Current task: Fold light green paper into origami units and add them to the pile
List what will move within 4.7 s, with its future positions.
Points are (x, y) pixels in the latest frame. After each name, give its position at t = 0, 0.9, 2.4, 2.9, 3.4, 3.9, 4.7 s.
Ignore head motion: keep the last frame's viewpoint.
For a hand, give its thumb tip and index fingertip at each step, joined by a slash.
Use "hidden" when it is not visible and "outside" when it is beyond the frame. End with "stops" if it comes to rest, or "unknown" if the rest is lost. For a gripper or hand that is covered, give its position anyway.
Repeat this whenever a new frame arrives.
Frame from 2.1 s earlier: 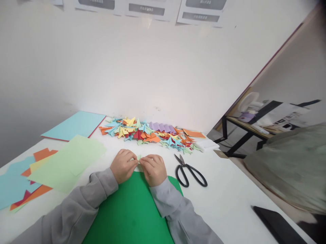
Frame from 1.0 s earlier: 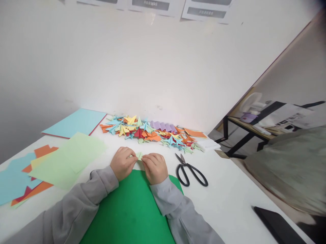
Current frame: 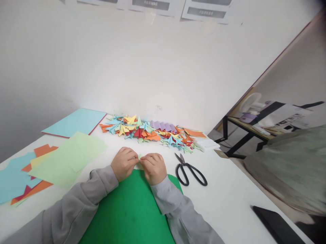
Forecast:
left hand: (137, 161)/(140, 162) (138, 160)/(137, 163) (135, 157)/(133, 161) (137, 161)/(140, 162) (134, 159)/(139, 160) (133, 157)/(138, 158) (133, 148)/(133, 148)
right hand: (143, 162)/(140, 162) (143, 162)/(139, 162) (146, 159)/(144, 156) (143, 162)/(140, 163) (144, 162)/(142, 162) (146, 161)/(144, 156) (147, 155)/(150, 161)

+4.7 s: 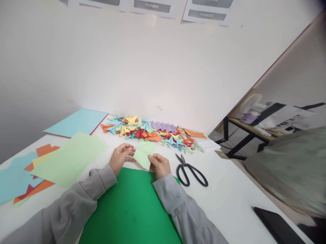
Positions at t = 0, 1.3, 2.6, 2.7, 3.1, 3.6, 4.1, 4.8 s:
left hand: (134, 148)/(133, 148) (138, 153)/(134, 153) (140, 156)/(138, 156) (140, 156)/(138, 156) (140, 156)/(139, 156) (138, 160)/(138, 153) (139, 154)/(138, 153) (139, 154)/(139, 153)
right hand: (148, 155)/(151, 161) (151, 155)/(153, 154) (146, 160)/(147, 157) (148, 160)/(148, 157) (147, 158)/(147, 157) (150, 156)/(150, 155) (149, 159)/(149, 158) (148, 158)/(148, 161)

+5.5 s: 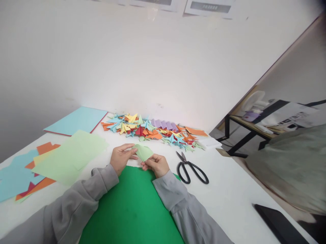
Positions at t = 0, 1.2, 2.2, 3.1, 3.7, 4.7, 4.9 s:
small light green origami paper: (144, 152) (142, 160) (141, 167) (145, 158) (145, 157) (145, 164) (145, 164)
left hand: (138, 149)/(137, 145) (139, 152)/(138, 151) (142, 155)/(140, 156) (145, 159)/(143, 158) (146, 159)/(144, 161) (148, 164)/(146, 164) (147, 164)/(146, 164)
right hand: (144, 161)/(145, 160) (143, 159)/(141, 158) (140, 161)/(142, 165) (147, 154)/(149, 159) stops

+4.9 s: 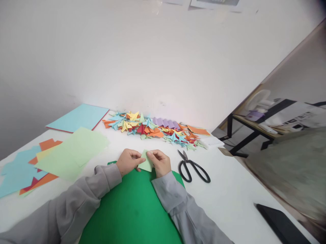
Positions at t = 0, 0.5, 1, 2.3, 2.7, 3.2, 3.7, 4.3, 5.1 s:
small light green origami paper: (146, 161) (147, 160) (148, 159) (147, 156) (146, 160) (144, 158) (146, 151) (143, 146) (143, 152)
left hand: (149, 161)/(147, 161) (149, 163)/(148, 160) (147, 154)/(146, 160) (144, 150)/(144, 156) (144, 152)/(147, 148) (143, 152)/(146, 147) (144, 152)/(145, 150) (140, 148)/(141, 146) (142, 150)/(140, 148)

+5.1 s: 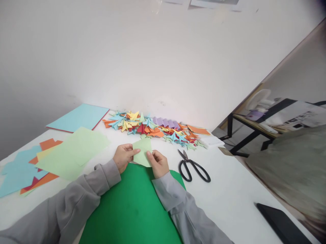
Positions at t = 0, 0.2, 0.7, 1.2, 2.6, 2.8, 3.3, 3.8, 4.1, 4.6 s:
left hand: (142, 150)/(140, 148) (141, 148)/(140, 148) (142, 149)/(141, 148) (143, 153)/(143, 150) (137, 143)/(134, 149) (136, 142)/(133, 149) (141, 147)/(138, 153) (142, 148)/(140, 150) (143, 149)/(141, 150) (141, 147)/(139, 149)
right hand: (146, 153)/(149, 159) (147, 153)/(149, 162) (145, 155)/(147, 162) (143, 157)/(144, 161) (143, 157)/(143, 161) (143, 157)/(143, 161) (151, 151)/(151, 151) (151, 150)/(150, 151) (148, 152)/(147, 154) (146, 154)/(146, 156)

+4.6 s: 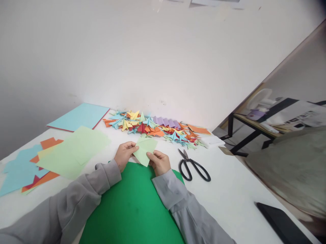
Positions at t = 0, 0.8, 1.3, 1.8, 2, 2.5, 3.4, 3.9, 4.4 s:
small light green origami paper: (145, 150) (145, 151) (145, 150) (144, 149) (145, 151) (147, 150) (143, 153) (143, 157) (143, 158)
left hand: (141, 146)/(139, 148) (141, 147)/(139, 148) (141, 146)/(139, 148) (140, 145)/(138, 147) (141, 146)/(139, 148) (138, 148)/(140, 142) (136, 148)/(139, 145) (138, 149)/(144, 147) (140, 148)/(140, 146)
right hand: (147, 153)/(147, 155) (147, 153)/(146, 153) (147, 153)/(147, 152) (147, 154)/(147, 152) (147, 154)/(146, 152) (151, 150)/(151, 150) (157, 147)/(153, 147) (147, 152)/(148, 151) (147, 153)/(149, 153)

